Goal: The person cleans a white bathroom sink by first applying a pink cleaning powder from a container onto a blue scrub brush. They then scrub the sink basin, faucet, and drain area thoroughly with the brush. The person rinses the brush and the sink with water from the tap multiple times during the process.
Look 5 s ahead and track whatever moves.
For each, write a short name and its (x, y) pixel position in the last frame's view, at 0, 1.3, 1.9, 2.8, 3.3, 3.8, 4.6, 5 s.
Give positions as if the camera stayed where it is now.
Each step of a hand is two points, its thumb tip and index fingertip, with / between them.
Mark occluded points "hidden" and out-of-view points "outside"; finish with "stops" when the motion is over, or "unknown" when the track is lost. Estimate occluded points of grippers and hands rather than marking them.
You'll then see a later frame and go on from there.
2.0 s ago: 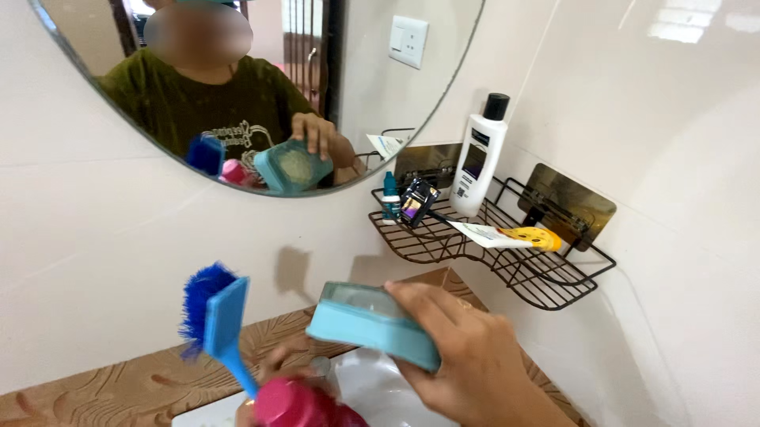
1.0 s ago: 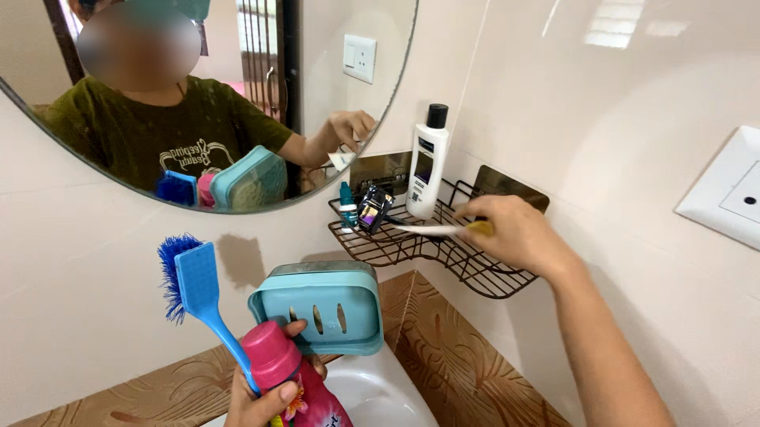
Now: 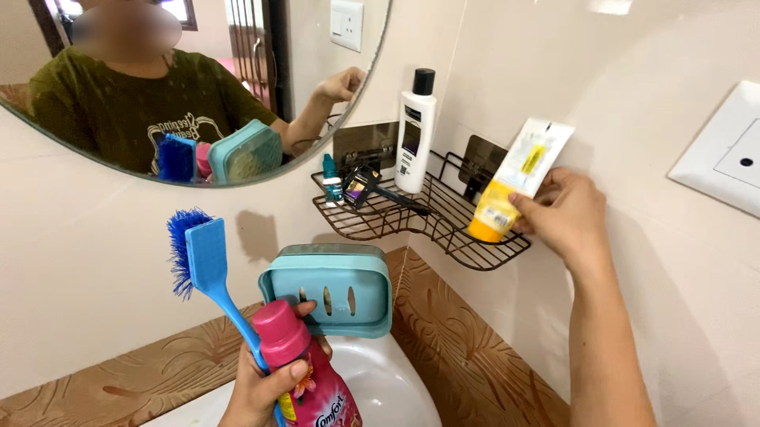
blue scrub brush: (221, 297) (202, 281) (181, 307) (170, 394) outside outside outside outside
pink Comfort bottle: (313, 385) (324, 353) (318, 367) (377, 146) (380, 139) (374, 164) stops
pink bottle cap: (279, 329) (276, 294) (258, 306) (377, 93) (375, 96) hidden hidden hidden
light blue soap box: (329, 291) (443, 188) (391, 192) stops
white and yellow tube: (520, 180) (543, 178) (543, 178) (543, 178) (543, 178) hidden hidden hidden
left hand: (304, 363)/(307, 308) (317, 326)/(304, 280) (294, 329)/(283, 293) (231, 367)/(251, 340) (217, 419)/(236, 389) outside outside outside
right hand: (517, 195)/(533, 182) (470, 209)/(438, 156) (408, 274)/(402, 202) (344, 145)/(384, 114) (355, 161)/(395, 102) (271, 373)/(283, 346) (319, 420)/(302, 425) (300, 395)/(294, 397)

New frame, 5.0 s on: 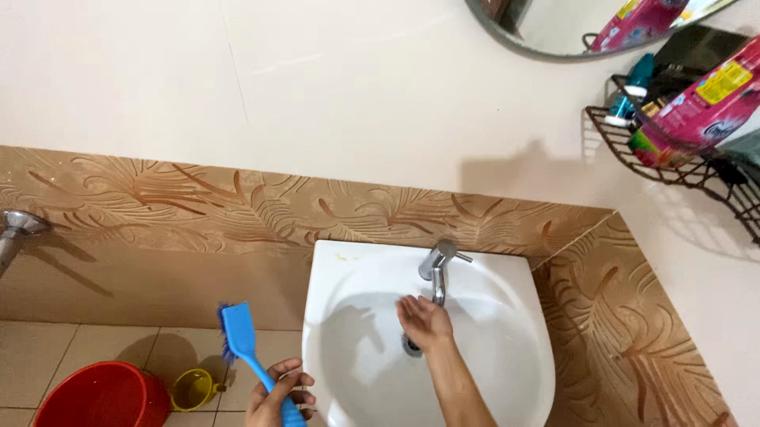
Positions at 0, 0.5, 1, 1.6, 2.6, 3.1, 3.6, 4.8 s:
blue scrub brush: (258, 368) (318, 341) (327, 320) (268, 325) (277, 347) (286, 345) (292, 350) (299, 363)
left hand: (295, 374)/(299, 366) (343, 357)/(351, 348) (351, 330)/(358, 322) (294, 331)/(300, 322) (302, 349)/(309, 342) (309, 350)/(317, 343) (315, 360)/(323, 351) (325, 375)/(332, 368)
right hand: (419, 291)/(412, 289) (448, 316)/(435, 310) (484, 272)/(472, 270) (405, 313)/(388, 312) (371, 362)/(370, 379) outside/(379, 400) (426, 324)/(416, 324) (450, 341)/(444, 351)

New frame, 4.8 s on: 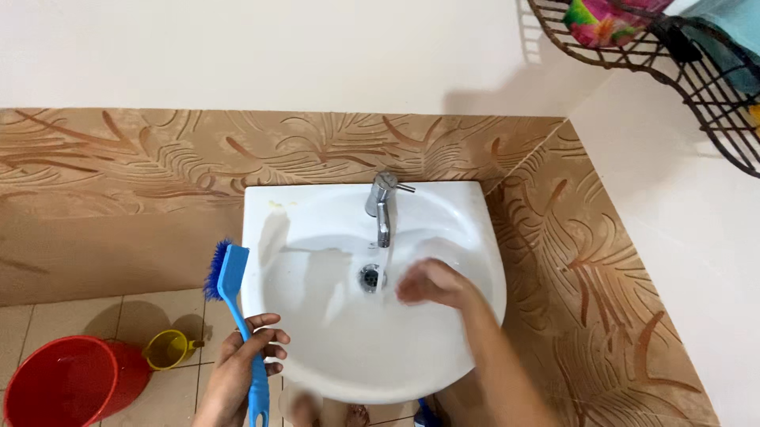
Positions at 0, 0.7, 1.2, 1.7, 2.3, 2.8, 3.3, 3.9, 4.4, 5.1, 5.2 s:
blue scrub brush: (240, 320) (370, 294) (360, 298) (370, 289) (387, 272) stops
pink Comfort bottle: (613, 18) (613, 18) (613, 18) (613, 18) outside (377, 334) (359, 353) (354, 363) (338, 302) (336, 284) (328, 283)
pink bottle cap: hidden hidden hidden outside outside (417, 327) (403, 345) (420, 277) (385, 270) (361, 254) (380, 255)
left hand: (267, 329)/(278, 320) (363, 314)/(363, 299) (351, 312)/(358, 296) unknown
right hand: (409, 275)/(404, 286) (403, 206)/(414, 184) (398, 201)/(407, 209) (634, 116)/(672, 97) outside (388, 311)/(400, 284) (423, 331)/(418, 322) (414, 293)/(421, 255) (415, 307)/(396, 307) (391, 300)/(374, 298) (395, 303)/(377, 298)

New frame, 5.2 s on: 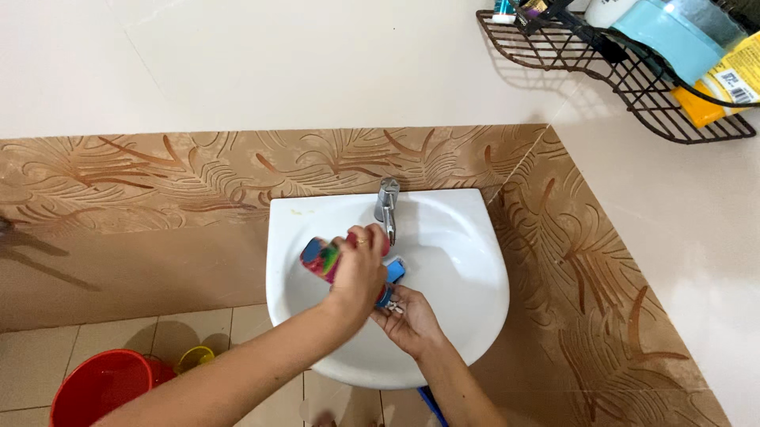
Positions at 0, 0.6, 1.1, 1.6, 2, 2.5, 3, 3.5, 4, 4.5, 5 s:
pink Comfort bottle: (336, 267) (303, 314) (293, 324) (302, 327) (323, 327) (346, 302) (342, 320) (317, 308) (304, 309) (312, 317) (302, 321)
pink bottle cap: (378, 242) (282, 281) (268, 291) (279, 292) (316, 284) (387, 278) (370, 284) (295, 275) (279, 275) (286, 280) (275, 283)
left hand: (346, 281)/(359, 252) (306, 331)/(303, 303) (294, 336)/(289, 308) (301, 343)/(301, 309) (319, 338)/(324, 311) (369, 323)/(370, 296) (352, 331)/(351, 306) (312, 321)/(313, 294) (299, 319)/(300, 291) (304, 326)/(306, 297) (297, 327)/(299, 297)
right hand: (395, 292)/(380, 289) (433, 316)/(425, 315) (374, 357)/(376, 342) (371, 370)/(372, 355) (425, 317)/(422, 313) (365, 315)/(364, 308) (377, 330)/(377, 334) (396, 185)/(397, 183) (395, 235)/(396, 222) (370, 241)/(368, 240) (336, 245)/(352, 221)

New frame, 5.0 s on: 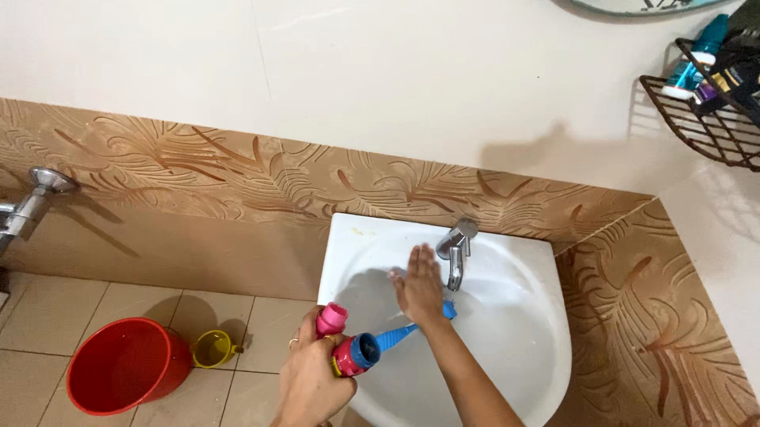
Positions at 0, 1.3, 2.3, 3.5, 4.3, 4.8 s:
pink Comfort bottle: (347, 358) (351, 365) (384, 360) (354, 371) (357, 323) (345, 325)
pink bottle cap: (331, 319) (335, 327) (424, 333) (340, 335) (380, 300) (372, 287)
left hand: (348, 375)/(353, 338) (349, 380)/(354, 346) (407, 388)/(402, 350) (351, 390)/(355, 355) (356, 331)/(371, 299) (364, 340)/(358, 317)
right hand: (387, 270)/(408, 247) (375, 244)/(378, 238) (410, 377)/(406, 381) (464, 279)/(452, 274) (387, 331)/(367, 329) (404, 325)/(397, 329)

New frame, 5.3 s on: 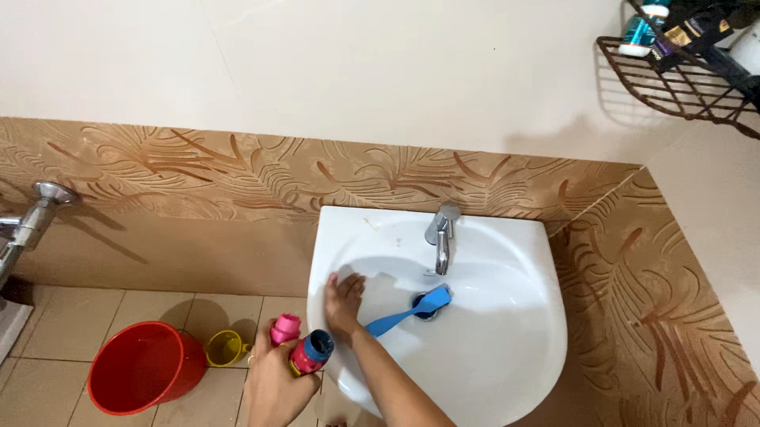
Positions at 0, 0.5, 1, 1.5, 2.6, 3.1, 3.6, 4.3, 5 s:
blue scrub brush: (404, 314) (404, 314) (404, 314) (404, 314) (404, 314) (404, 314) (400, 335) (418, 321) (425, 319)
pink Comfort bottle: (304, 358) (343, 368) (353, 355) (375, 354) outside (712, 16) (693, 52) stops
pink bottle cap: (285, 329) (347, 319) (408, 316) (404, 367) outside outside hidden hidden hidden
left hand: (312, 372)/(304, 340) (349, 398)/(361, 358) (356, 387)/(367, 359) (357, 384)/(372, 356) outside outside (339, 280)/(326, 247) (354, 300)/(346, 282) (417, 355)/(432, 330)
right hand: (327, 290)/(337, 271) (379, 317)/(362, 326) (422, 310)/(402, 311) (402, 377)/(423, 358) (496, 315)/(489, 316) (493, 329)/(484, 326) (394, 305)/(412, 290) (418, 296)/(416, 288) (471, 297)/(469, 284)

